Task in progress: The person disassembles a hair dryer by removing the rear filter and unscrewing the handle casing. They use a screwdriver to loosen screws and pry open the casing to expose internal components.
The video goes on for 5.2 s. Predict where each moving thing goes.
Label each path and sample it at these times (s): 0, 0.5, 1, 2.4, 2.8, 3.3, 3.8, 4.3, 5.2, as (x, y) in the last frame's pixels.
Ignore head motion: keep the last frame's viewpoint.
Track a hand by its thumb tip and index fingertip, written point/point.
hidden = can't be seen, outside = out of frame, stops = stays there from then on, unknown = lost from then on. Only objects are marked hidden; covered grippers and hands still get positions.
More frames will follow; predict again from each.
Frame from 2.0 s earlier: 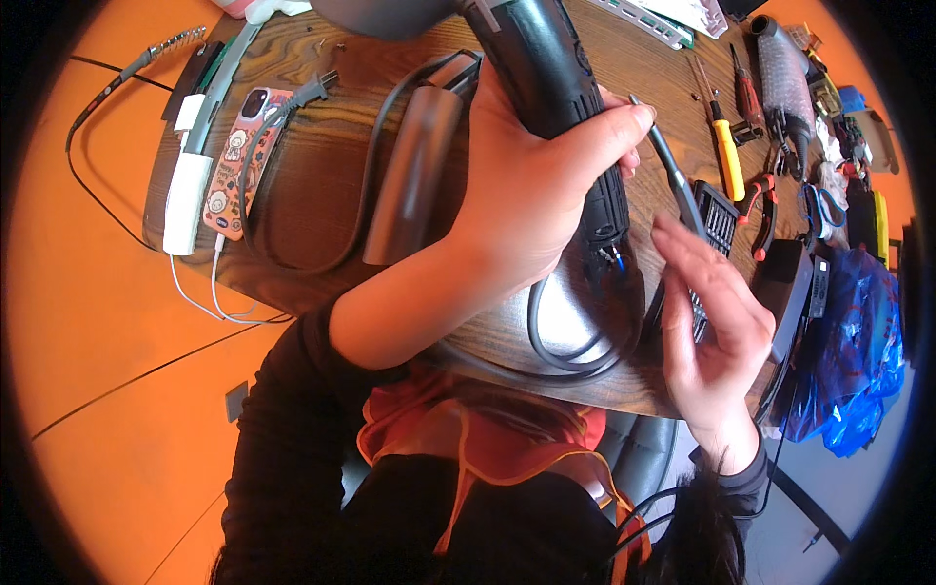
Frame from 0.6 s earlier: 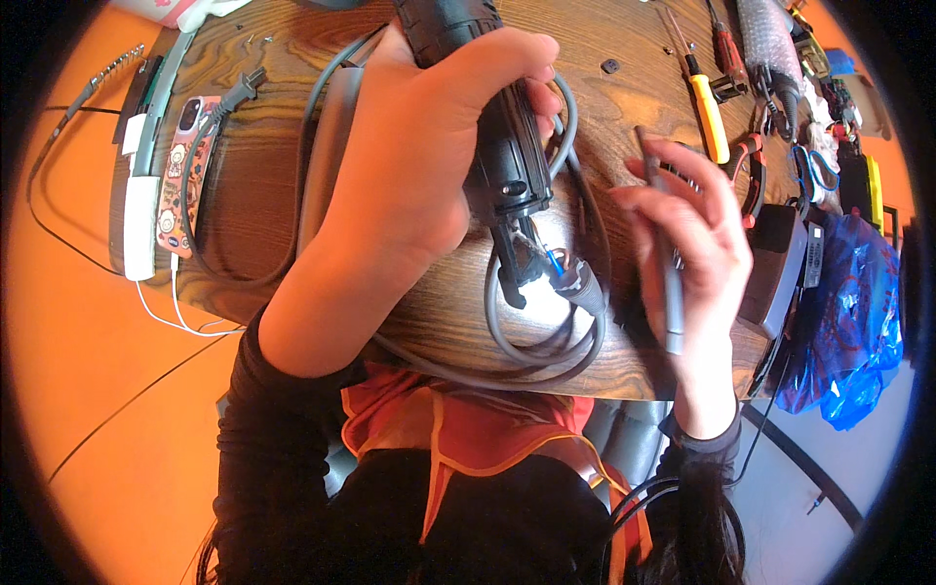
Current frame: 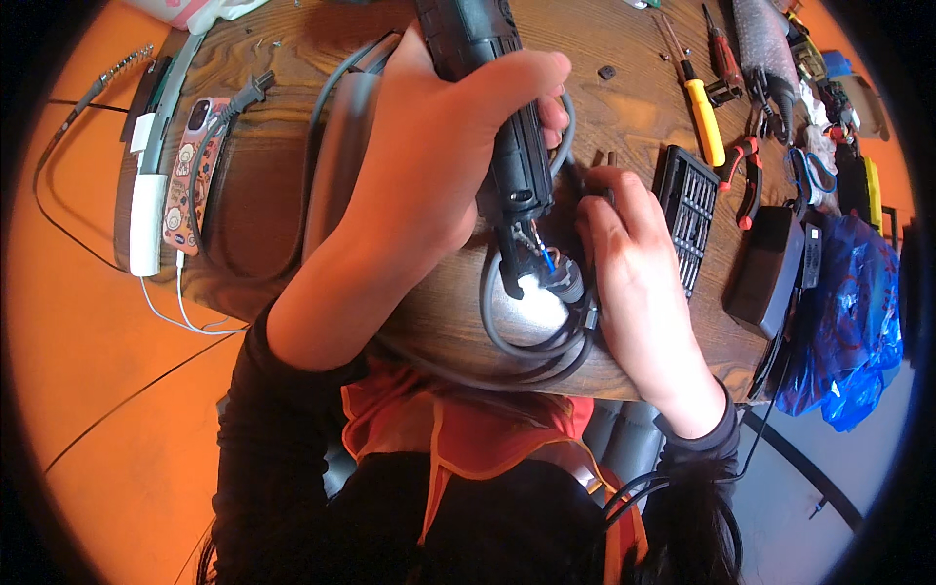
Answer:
grey and pink hair dryer with black handle: (475, 37) (559, 83) (489, 50) (499, 43) (509, 40) (521, 83) (558, 103) (565, 115) (565, 115)
slim grey precision screwdriver: (608, 183) (677, 242) (704, 257) (725, 209) (726, 208) (763, 294) (734, 276) (735, 261) (729, 249)
left hand: (569, 65)/(536, 43) (616, 167)/(599, 112) (583, 83)/(558, 52) (602, 102)/(559, 39) (623, 117)/(585, 55) outside outside/(526, 3) outside/(532, 15) outside/(527, 19)
right hand: (604, 239)/(599, 217) (621, 192)/(633, 179) (684, 265)/(733, 249) (725, 225)/(758, 221) (711, 204)/(736, 196) (775, 340)/(814, 280) (748, 310)/(781, 259) (753, 265)/(781, 238) (747, 282)/(774, 252)

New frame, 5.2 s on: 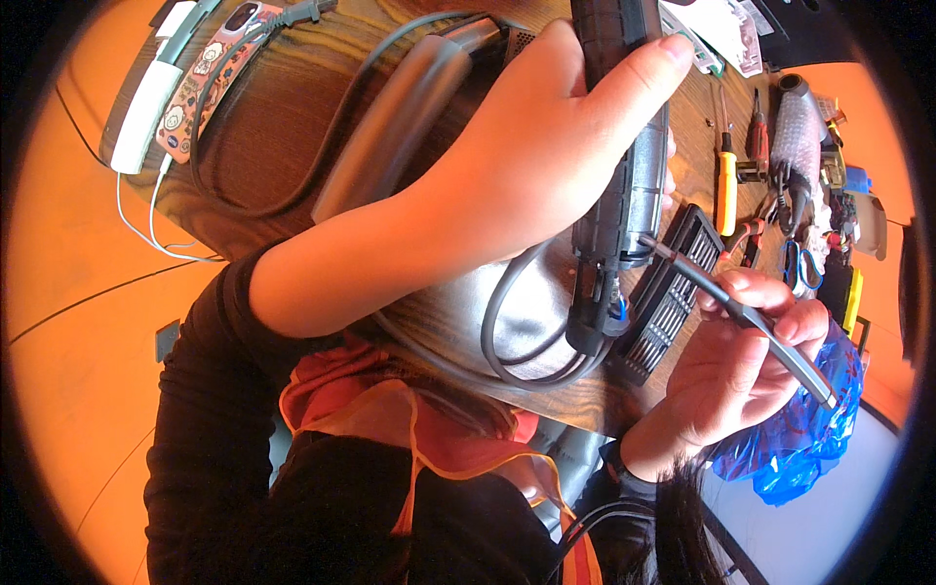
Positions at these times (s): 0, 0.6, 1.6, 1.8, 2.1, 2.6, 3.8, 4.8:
grey and pink hair dryer with black handle: (641, 146) (642, 149) (622, 55) (624, 59) (618, 57) (620, 132) (641, 174) (740, 126)
slim grey precision screwdriver: (746, 313) (745, 303) (736, 305) (734, 313) (736, 312) (718, 297) (684, 335) (669, 347)
left hand: (669, 37)/(636, 47) (670, 47)/(636, 54) (679, 58)/(644, 62) (679, 59)/(647, 64) (677, 62)/(642, 64) (668, 27)/(643, 47) (744, 75)/(690, 66) (722, 120)/(714, 142)
right hand: (756, 345)/(781, 326) (772, 316)/(788, 298) (744, 321)/(764, 298) (754, 331)/(752, 293) (774, 332)/(775, 313) (818, 357)/(760, 303) (726, 379)/(719, 360) (694, 391)/(673, 333)

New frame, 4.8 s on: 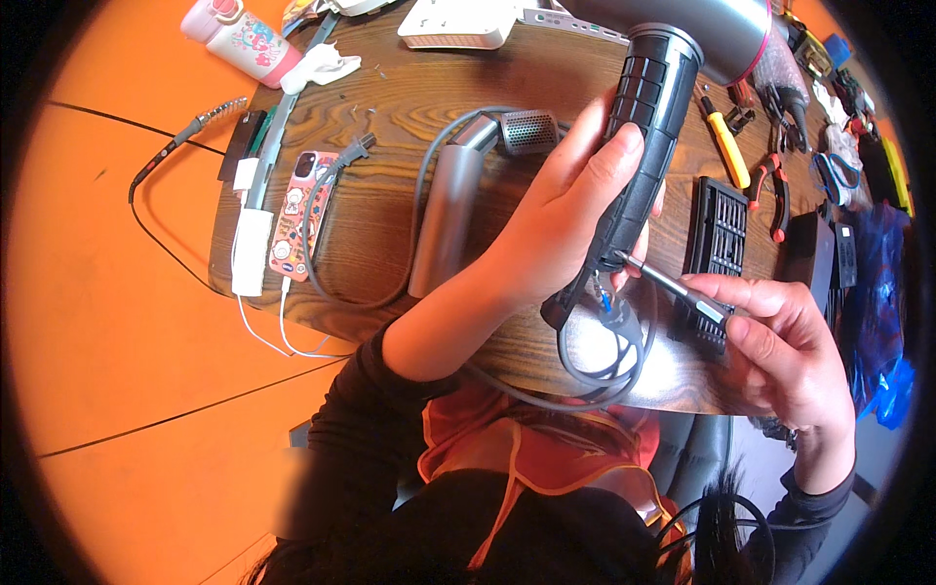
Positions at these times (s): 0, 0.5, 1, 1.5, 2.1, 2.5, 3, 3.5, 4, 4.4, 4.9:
grey and pink hair dryer with black handle: (654, 105) (629, 113) (653, 119) (642, 120) (645, 122) (640, 123) (632, 123) (606, 119) (627, 130) (618, 121) (609, 103)
slim grey precision screwdriver: (693, 300) (699, 278) (695, 303) (703, 304) (687, 286) (698, 288) (697, 276) (700, 252) (707, 261) (711, 256) (697, 249)
left hand: (626, 118)/(654, 127) (613, 116)/(635, 133) (634, 128)/(653, 148) (626, 125)/(644, 158) (633, 135)/(646, 162) (628, 131)/(642, 163) (621, 129)/(637, 175) (637, 132)/(641, 172) (680, 253)/(661, 166) (683, 231)/(649, 150) (609, 107)/(642, 148)
right hand: (729, 327)/(693, 288) (756, 320)/(711, 264) (721, 308)/(680, 299) (733, 346)/(698, 288) (723, 328)/(704, 277) (732, 330)/(712, 285) (724, 319)/(726, 280) (721, 314)/(727, 257) (715, 289)/(736, 266) (737, 280)/(721, 214) (729, 279)/(715, 236)

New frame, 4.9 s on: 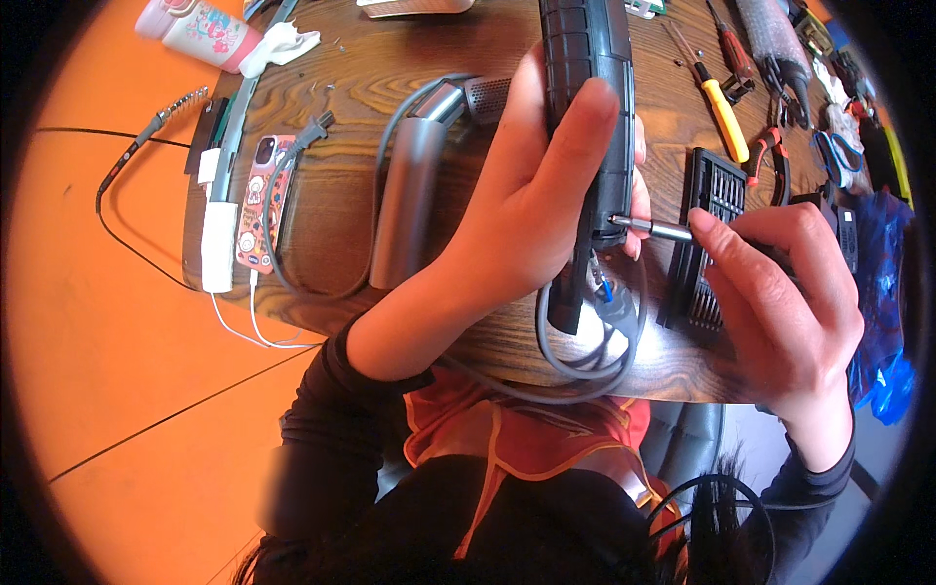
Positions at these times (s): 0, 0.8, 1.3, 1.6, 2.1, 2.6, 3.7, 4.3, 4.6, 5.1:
grey and pink hair dryer with black handle: (588, 61) (557, 71) (559, 58) (539, 51) (530, 56) (523, 57) (543, 50) (563, 45) (556, 51) (565, 61)
slim grey precision screwdriver: (695, 235) (730, 199) (718, 216) (694, 185) (666, 162) (646, 143) (670, 142) (768, 152) (781, 192) (681, 236)
left hand: (586, 64)/(629, 115) (629, 102)/(611, 99) (630, 141)/(602, 97) (613, 127)/(583, 96) (593, 114)/(567, 80) (583, 120)/(541, 60) (600, 108)/(581, 89) (568, 79)/(592, 57) (493, 59)/(593, 32) (595, 78)/(597, 56)
right hand: (730, 270)/(717, 223) (742, 223)/(747, 202) (710, 227)/(713, 198) (716, 230)/(718, 190) (623, 164)/(624, 169) (611, 151)/(613, 163) (635, 155)/(637, 155) (775, 161)/(779, 171) (721, 176)/(700, 178) (608, 271)/(625, 248)

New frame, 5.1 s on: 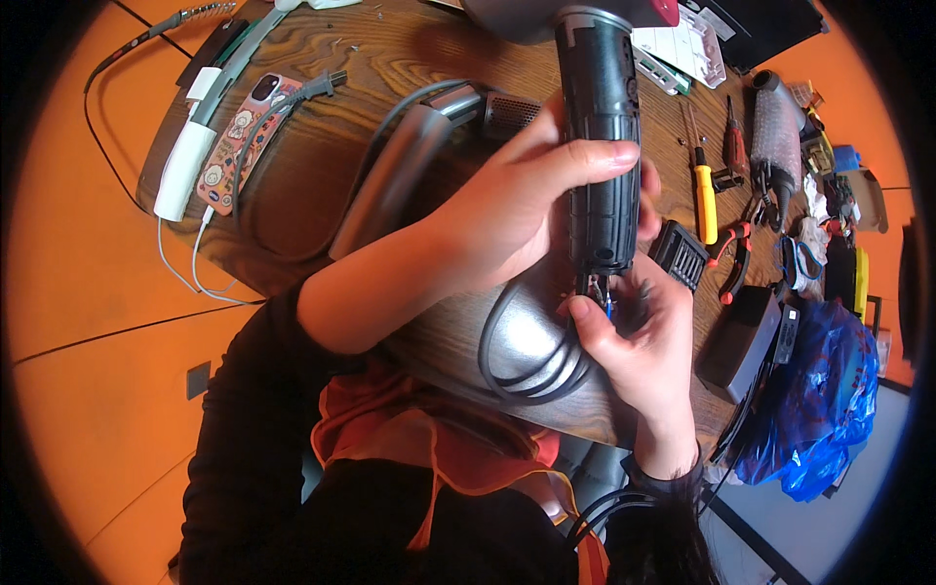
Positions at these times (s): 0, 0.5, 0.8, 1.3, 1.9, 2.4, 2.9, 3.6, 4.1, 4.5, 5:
grey and pink hair dryer with black handle: (600, 110) (601, 153) (611, 174) (565, 102) (538, 143) (550, 93) (609, 129) (604, 127) (649, 113) (641, 116) (658, 154)
slim grey precision screwdriver: (643, 292) (681, 298) (668, 311) (678, 321) (642, 348) (676, 340) (696, 306) (677, 311) (723, 302) (715, 302) (683, 309)
left hand: (628, 136)/(628, 116) (570, 70)/(619, 86) (610, 96)/(635, 107) (529, 17)/(577, 22) (582, 88)/(597, 69) (615, 138)/(605, 78) (650, 239)/(639, 74) (583, 120)/(598, 107) (596, 142)/(616, 61) (640, 159)/(616, 58) (639, 214)/(621, 104)
right hand: (569, 306)/(588, 290) (598, 289)/(625, 242) (598, 274)/(617, 244) (613, 337)/(644, 257) (575, 316)/(610, 285) (622, 309)/(656, 264) (651, 320)/(603, 246) (596, 308)/(614, 224) (696, 307)/(616, 255) (694, 296)/(617, 241) (631, 296)/(602, 263)

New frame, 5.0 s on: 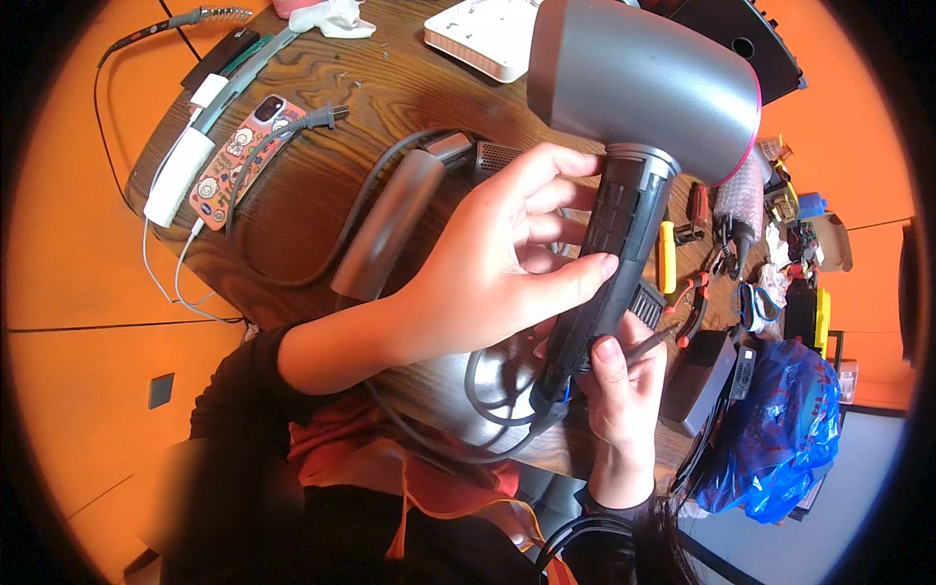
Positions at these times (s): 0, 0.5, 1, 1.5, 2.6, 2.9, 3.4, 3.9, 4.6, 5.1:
grey and pink hair dryer with black handle: (626, 216) (639, 217) (641, 217) (611, 211) (576, 213) (576, 210) (562, 184) (549, 181) (505, 160) (514, 153)
slim grey precision screwdriver: (641, 350) (661, 322) hidden hidden (630, 356) (668, 346) (659, 346) (643, 337) (600, 343) (609, 324)
left hand: (604, 269)/(598, 171) (595, 238)/(608, 161) (598, 224)/(606, 173) (622, 231)/(624, 221) (589, 170)/(612, 188) (582, 165)/(605, 182) (552, 108)/(580, 135) (527, 90)/(559, 105) (435, 65)/(548, 86) (451, 69)/(547, 120)
right hand: (594, 339)/(569, 309) (663, 340)/(563, 303) (669, 321)/(568, 296) (671, 300)/(551, 292) (664, 312)/(607, 264) (727, 316)/(681, 304) (615, 384)/(639, 322) (611, 359)/(618, 341) (554, 387)/(585, 352) (621, 328)/(608, 307)

